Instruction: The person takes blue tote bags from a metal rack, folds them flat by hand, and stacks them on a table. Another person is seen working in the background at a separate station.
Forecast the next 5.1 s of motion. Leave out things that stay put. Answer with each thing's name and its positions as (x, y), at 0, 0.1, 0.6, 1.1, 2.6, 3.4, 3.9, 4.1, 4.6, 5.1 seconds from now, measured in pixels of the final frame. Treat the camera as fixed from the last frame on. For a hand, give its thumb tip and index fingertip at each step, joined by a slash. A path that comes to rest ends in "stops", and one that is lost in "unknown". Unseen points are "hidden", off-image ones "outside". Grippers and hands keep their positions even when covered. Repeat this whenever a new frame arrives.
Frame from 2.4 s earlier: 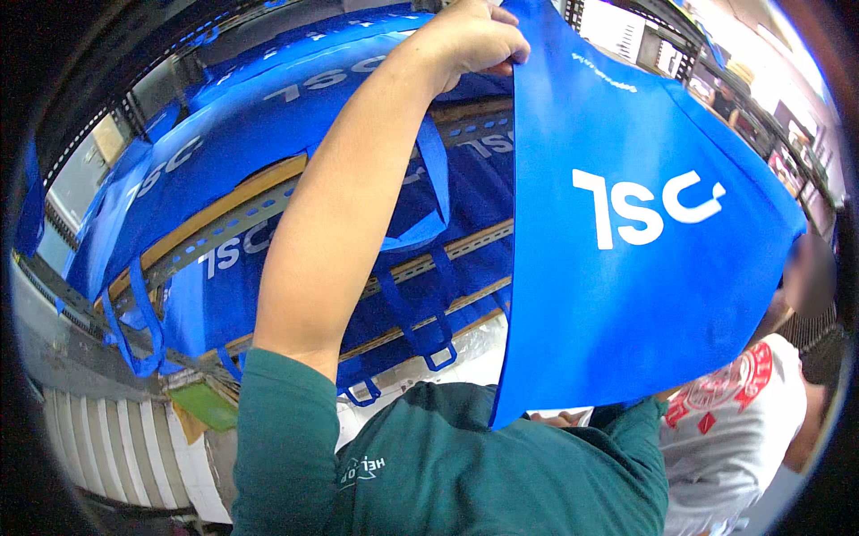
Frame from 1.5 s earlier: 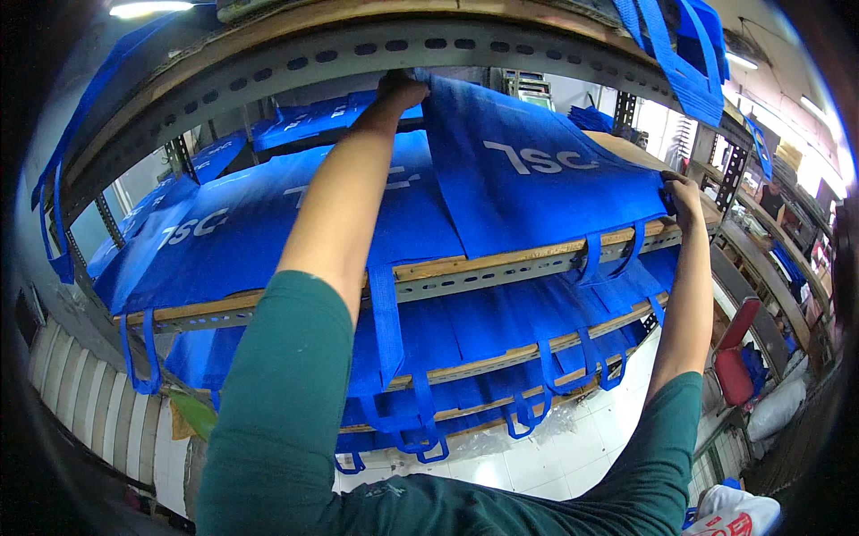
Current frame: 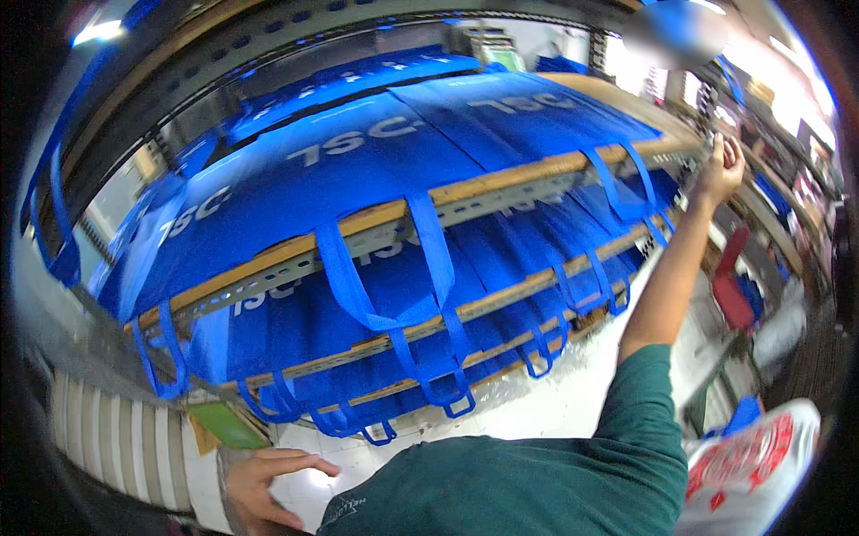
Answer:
blue DSL tote bag: hidden hidden outside outside outside (656, 313) (688, 269) (729, 164) (728, 219) (676, 155)
left hand: (308, 528)/(313, 453) (312, 508)/(324, 440) (378, 457)/(392, 439) (342, 446)/(341, 438) (565, 438)/(569, 445) (673, 191)/(681, 180) (622, 136)/(620, 125) (604, 83)/(603, 79) (659, 167)/(651, 118) (600, 100)/(577, 61)
right hand: (719, 136)/(726, 137) (719, 224)/(728, 225) (467, 522)/(478, 516) outside unknown

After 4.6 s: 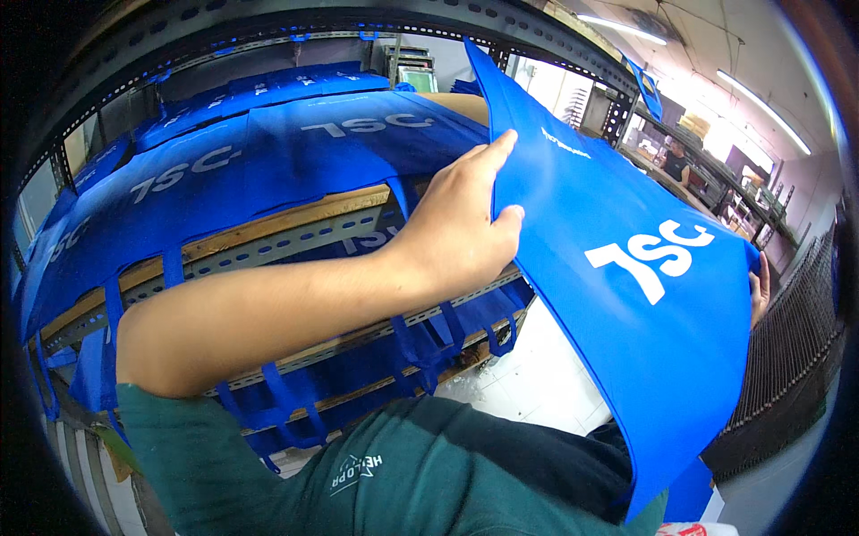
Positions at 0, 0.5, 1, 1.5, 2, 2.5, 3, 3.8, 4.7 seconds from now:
blue DSL tote bag: (631, 268) (564, 186) (510, 148) (506, 133) (494, 133) (494, 140) (476, 139) (487, 137) (494, 141)
left hand: (510, 205)/(507, 132) (447, 113)/(427, 66) (410, 88)/(396, 61) (412, 83)/(396, 59) (407, 106)/(407, 96) (438, 105)/(442, 73) (466, 183)/(448, 144) (525, 181)/(470, 159) (526, 198)/(479, 155)
right hand: (738, 250)/(741, 226) (689, 193)/(688, 178) (625, 146)/(624, 137) (613, 124)/(609, 111) (590, 111)/(595, 113) (553, 143)/(551, 126) (550, 148)/(549, 144) (570, 135)/(572, 132) (582, 117)/(583, 119)

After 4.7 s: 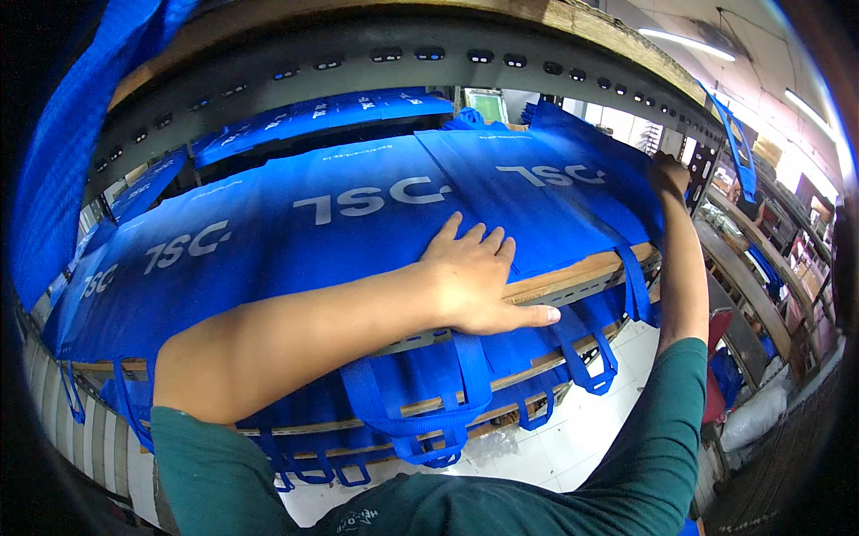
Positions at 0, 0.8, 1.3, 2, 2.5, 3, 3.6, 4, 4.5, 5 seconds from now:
blue DSL tote bag: (550, 190) (599, 220) hidden hidden hidden hidden hidden hidden hidden hidden
blue DSL tote bag: hidden outside outside outside (727, 528) (746, 502) (728, 532) (739, 513) (764, 459) (741, 472)
red padded chair: (715, 368) (715, 368) (715, 368) (715, 368) (715, 368) (715, 368) (715, 368) (715, 368) (715, 368) (690, 382)
left hand: (547, 321)/(501, 239) outside/(386, 521) (445, 430)/(442, 440) (663, 367)/(665, 385) (729, 427)/(714, 437) (712, 501)/(702, 508) (693, 520)/(691, 521) (740, 497)/(735, 500) (730, 354)/(735, 338) (708, 327)/(709, 313)
right hand: (656, 161)/(658, 163) (713, 393)/(718, 392) (622, 502)/(612, 510) outside outside (701, 503)/(698, 506) outside outside (743, 497)/(741, 508) (739, 501)/(739, 507)

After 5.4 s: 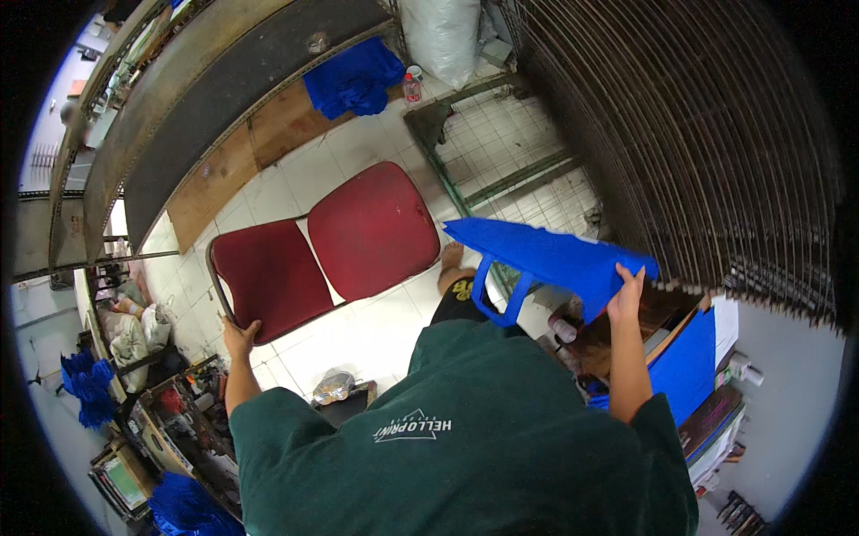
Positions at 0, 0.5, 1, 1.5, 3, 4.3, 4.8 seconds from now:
blue DSL tote bag: (557, 261) (567, 266) (541, 248) (513, 229) (499, 199) (507, 194) (510, 188)
red padded chair: (329, 255) (329, 283) (382, 271) (434, 259) stops
blue DSL tote bag: (658, 459) (658, 459) (658, 459) (658, 459) (658, 459) (658, 459) (665, 388)
left hand: (257, 323)/(230, 317) (278, 313)/(235, 309) (464, 148)/(483, 188) (479, 152)/(484, 161) (441, 176)/(444, 169) (475, 175)/(475, 157) (505, 232)/(505, 226)
right hand: (618, 267)/(629, 252) (617, 270)/(632, 260) (591, 259)/(602, 256) (577, 265)/(583, 255) (497, 263)/(500, 260) (616, 327)/(614, 329) (609, 424)/(612, 421)

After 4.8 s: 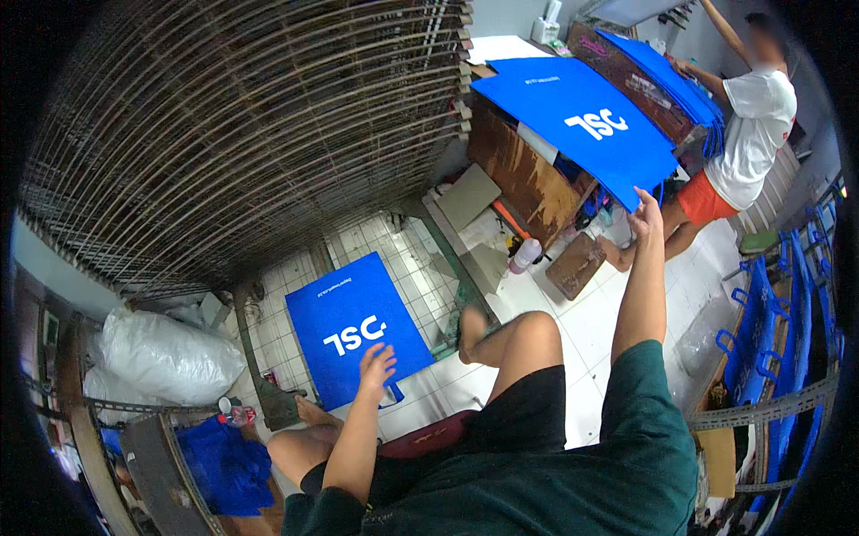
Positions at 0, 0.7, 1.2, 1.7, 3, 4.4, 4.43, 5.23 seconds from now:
blue DSL tote bag: (584, 118) (593, 381) (424, 331) (420, 252) (412, 256) stops
left hand: (391, 348)/(385, 345) (440, 329)/(462, 318) (311, 371)/(319, 342) (362, 322)/(358, 306) (381, 325)/(377, 323) stops
right hand: (638, 185)/(633, 183) (728, 311)/(708, 246) (567, 217)/(538, 191) (518, 225)/(510, 213) (498, 264)/(496, 256) (490, 269)/(496, 256) stops

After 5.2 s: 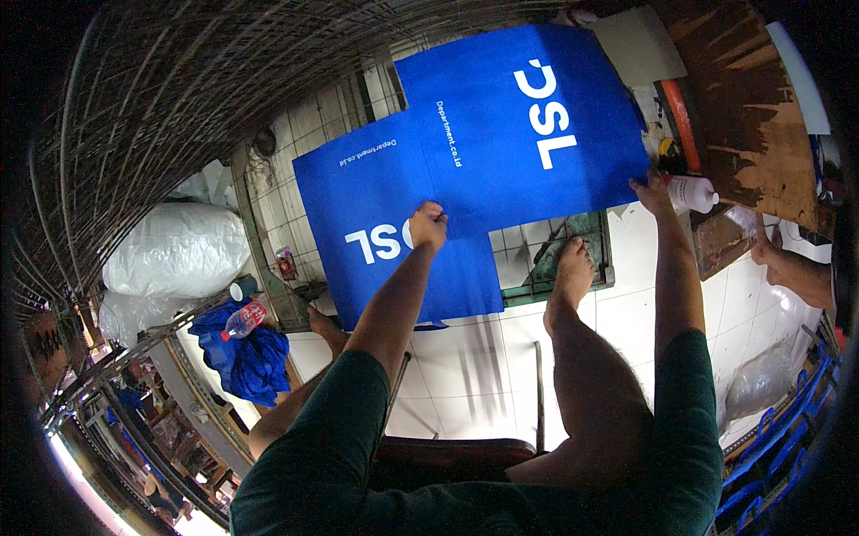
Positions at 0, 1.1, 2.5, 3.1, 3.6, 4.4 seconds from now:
left hand: (445, 217)/(439, 211) (445, 435)/(437, 405) (337, 487)/(327, 478) outside unknown
right hand: (632, 181)/(648, 164) (684, 337)/(699, 313) unknown

